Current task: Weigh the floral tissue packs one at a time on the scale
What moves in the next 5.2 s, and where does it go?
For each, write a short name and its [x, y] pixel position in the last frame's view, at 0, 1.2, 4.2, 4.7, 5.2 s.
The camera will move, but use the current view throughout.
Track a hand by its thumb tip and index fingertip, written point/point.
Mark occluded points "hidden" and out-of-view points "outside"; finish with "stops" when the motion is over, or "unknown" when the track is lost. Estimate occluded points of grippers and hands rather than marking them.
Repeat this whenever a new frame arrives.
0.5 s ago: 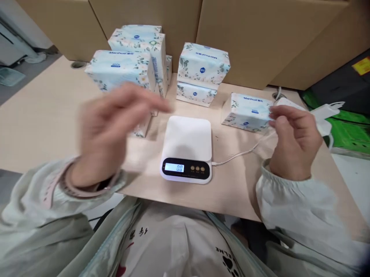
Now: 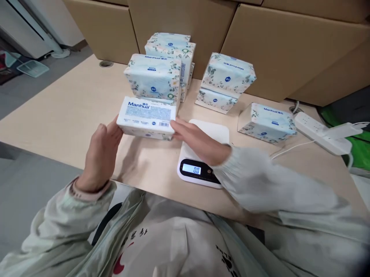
floral tissue pack: [147, 118] [288, 76] stops
floral tissue pack: [267, 123] [267, 123] [263, 102] [267, 99] [267, 99]
floral tissue pack: [153, 77] [153, 77] [153, 77] [153, 77] [215, 121]
left hand: [110, 121]/[138, 123] [168, 120]/[178, 129] unknown

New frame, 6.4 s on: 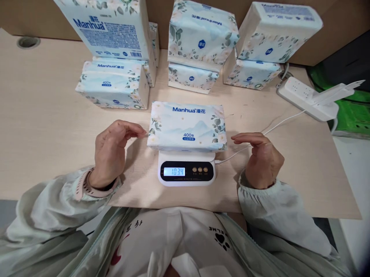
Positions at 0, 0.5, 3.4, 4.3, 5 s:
floral tissue pack: [113, 85] [113, 85] [194, 123] stops
left hand: [126, 122]/[140, 131] [126, 123]/[140, 131] [138, 134]/[150, 119] [129, 117]/[140, 119] [129, 118]/[139, 120]
right hand: [264, 143]/[235, 141] [263, 144]/[234, 143] [238, 138]/[234, 118] [240, 134]/[237, 127] [238, 135]/[235, 128]

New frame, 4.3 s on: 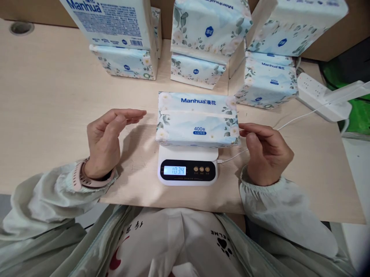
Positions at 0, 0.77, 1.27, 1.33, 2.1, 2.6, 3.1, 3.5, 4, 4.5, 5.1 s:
floral tissue pack: [198, 119] [198, 119] [198, 119] [198, 119] [300, 53] [306, 48] stops
floral tissue pack: [111, 19] [111, 19] [111, 19] [111, 19] [111, 19] [111, 19] [148, 46] [195, 115] stops
left hand: [127, 112]/[139, 114] [127, 113]/[139, 115] [133, 117]/[140, 117] [137, 121]/[142, 119] unknown
right hand: [247, 133]/[243, 126] [244, 134]/[242, 127] [242, 135]/[237, 129] [241, 136]/[235, 129] [291, 81]/[307, 67] [169, 16]/[160, 28] [205, 54]/[179, 46] [237, 144]/[233, 114] [251, 143]/[242, 124] [248, 142]/[238, 126] [246, 143]/[234, 126]

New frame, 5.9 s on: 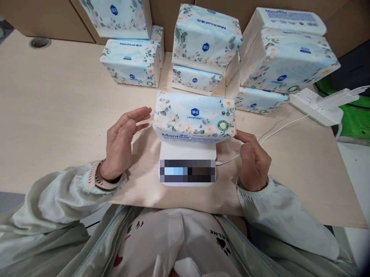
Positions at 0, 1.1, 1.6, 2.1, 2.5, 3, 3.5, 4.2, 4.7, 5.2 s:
floral tissue pack: [195, 117] [351, 3] [343, 4] stops
floral tissue pack: [131, 62] [131, 62] [131, 62] [136, 75] [194, 118] stops
left hand: [133, 117]/[146, 109] [291, 30]/[283, 53] [66, 34]/[53, 23] [93, 88]/[115, 81] [151, 143]/[155, 117] [136, 125]/[144, 112] [135, 127]/[143, 112] [136, 128]/[146, 114] [137, 127]/[147, 117] [135, 128]/[148, 117]
right hand: [240, 145]/[230, 131] [356, 30]/outside [167, 73]/[165, 78] [172, 90]/[162, 71] [237, 145]/[235, 123] [253, 141]/[241, 137] [245, 141]/[242, 134] [244, 141]/[239, 134] stops

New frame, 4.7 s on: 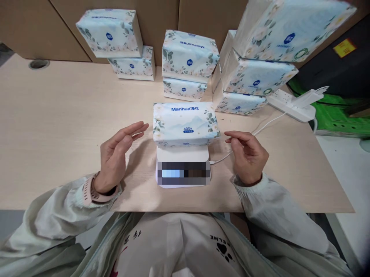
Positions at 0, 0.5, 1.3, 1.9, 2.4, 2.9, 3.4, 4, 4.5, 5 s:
floral tissue pack: [186, 123] [186, 123] [186, 123] [148, 96] [116, 92] stops
floral tissue pack: [110, 33] [110, 33] [110, 33] [110, 33] [110, 33] [109, 10] [184, 122] stops
left hand: [133, 133]/[142, 124] [132, 134]/[143, 124] [127, 132]/[146, 130] [93, 97]/[118, 99] unknown
right hand: [232, 139]/[227, 134] [233, 140]/[227, 136] [229, 141]/[225, 134] [173, 107]/[173, 81] [122, 55]/[140, 48] unknown

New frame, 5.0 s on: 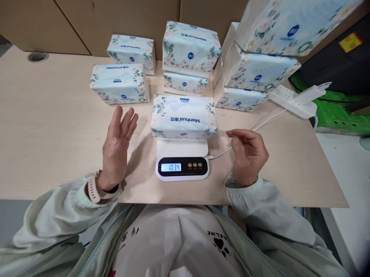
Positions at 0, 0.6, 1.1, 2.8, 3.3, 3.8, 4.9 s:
floral tissue pack: [132, 52] [132, 52] [132, 52] [130, 51] [150, 77] [184, 120] [187, 124]
left hand: [118, 139]/[120, 108] [117, 136]/[129, 110] [110, 123]/[139, 110] outside/[97, 35] unknown
right hand: [233, 138]/[232, 133] [232, 139]/[230, 132] [240, 135]/[229, 127] unknown

